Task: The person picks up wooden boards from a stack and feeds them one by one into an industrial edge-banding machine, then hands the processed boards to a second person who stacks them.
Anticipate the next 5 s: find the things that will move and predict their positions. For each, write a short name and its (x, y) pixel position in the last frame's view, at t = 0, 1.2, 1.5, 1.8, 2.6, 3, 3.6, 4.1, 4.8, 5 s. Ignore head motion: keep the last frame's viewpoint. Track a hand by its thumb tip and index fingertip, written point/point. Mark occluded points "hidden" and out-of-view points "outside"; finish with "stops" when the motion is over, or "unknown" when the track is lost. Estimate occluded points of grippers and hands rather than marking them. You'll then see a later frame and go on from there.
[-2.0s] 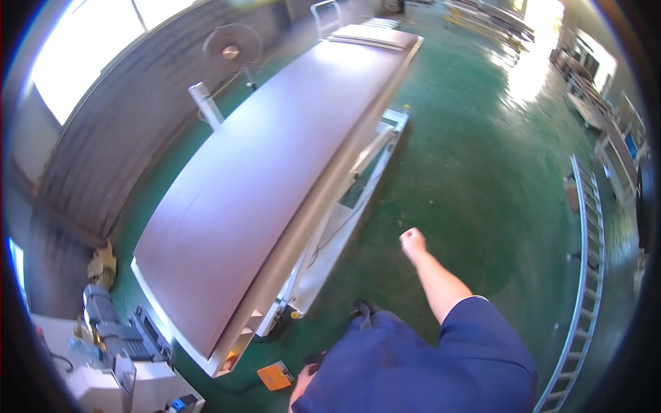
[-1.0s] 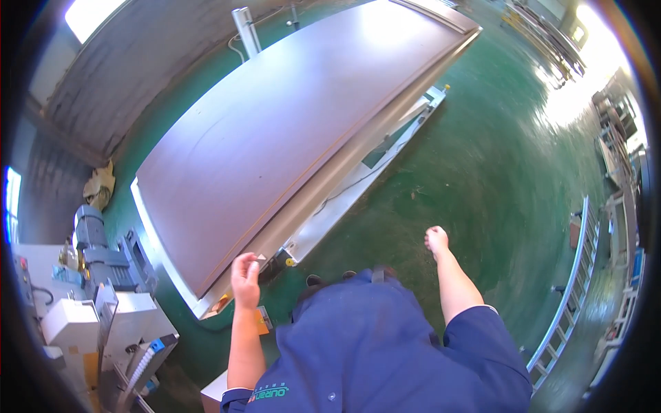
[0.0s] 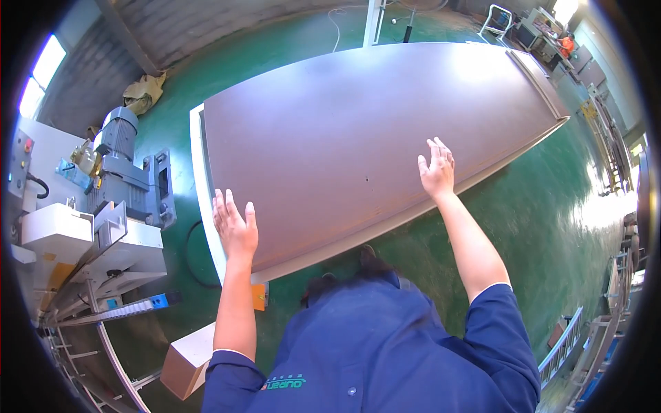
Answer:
left hand: (248, 206)/(227, 191) (253, 224)/(240, 203) (248, 227)/(235, 208) (249, 223)/(234, 206) (255, 218)/(238, 199) stops

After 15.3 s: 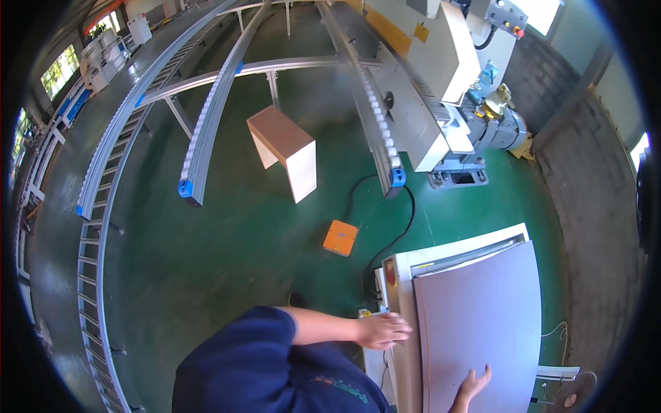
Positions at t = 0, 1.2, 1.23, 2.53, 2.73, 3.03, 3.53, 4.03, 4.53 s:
left hand: (391, 340)/(404, 331) (199, 171)/(191, 152) stops
right hand: (473, 369)/(488, 364) (427, 273)/(434, 271) (427, 274)/(434, 271) (424, 276)/(427, 278) stops

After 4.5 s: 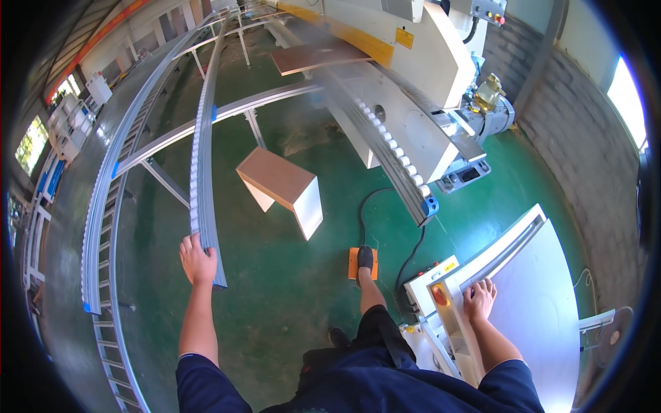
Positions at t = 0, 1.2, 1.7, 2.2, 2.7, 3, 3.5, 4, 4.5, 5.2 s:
small brown wooden board with white label: (319, 57) (319, 57) (319, 57) (377, 83) (452, 157) (446, 196) (469, 221) (518, 295) hidden hidden
left hand: (208, 248)/(197, 235) (207, 249)/(196, 236) (206, 252)/(194, 239) (203, 254)/(193, 241) (202, 246)/(192, 233) (261, 215)/(247, 200) (369, 184)/(354, 189) (389, 234)/(383, 242) (499, 362)/(490, 359) unknown
right hand: (471, 289)/(472, 289) (370, 206)/(369, 204) (362, 161)/(357, 168) (366, 179)/(358, 181) (411, 226)/(410, 228) (436, 250)/(429, 253) (475, 279)/(462, 283) (478, 336)/(466, 333) outside unknown

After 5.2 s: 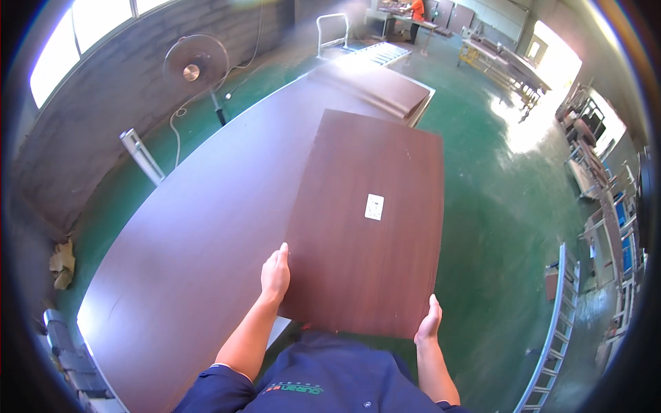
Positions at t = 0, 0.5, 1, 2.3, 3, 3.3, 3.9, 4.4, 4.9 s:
small brown wooden board with white label: (368, 220) (391, 119) (389, 80) (375, 77) (375, 77) (375, 77) hidden hidden hidden
left hand: (282, 246)/(288, 256) (331, 147)/(333, 160) (351, 113)/(354, 123) (390, 106)/(378, 114) (395, 202)/(392, 208) (396, 321)/(397, 330) (382, 371)/(387, 366) outside unknown
right hand: (435, 296)/(422, 293) (454, 187)/(441, 188) (435, 110)/(429, 118) (412, 95)/(414, 86) (392, 122)/(386, 111) (356, 190)/(344, 183) (277, 357)/(268, 356) outside outside

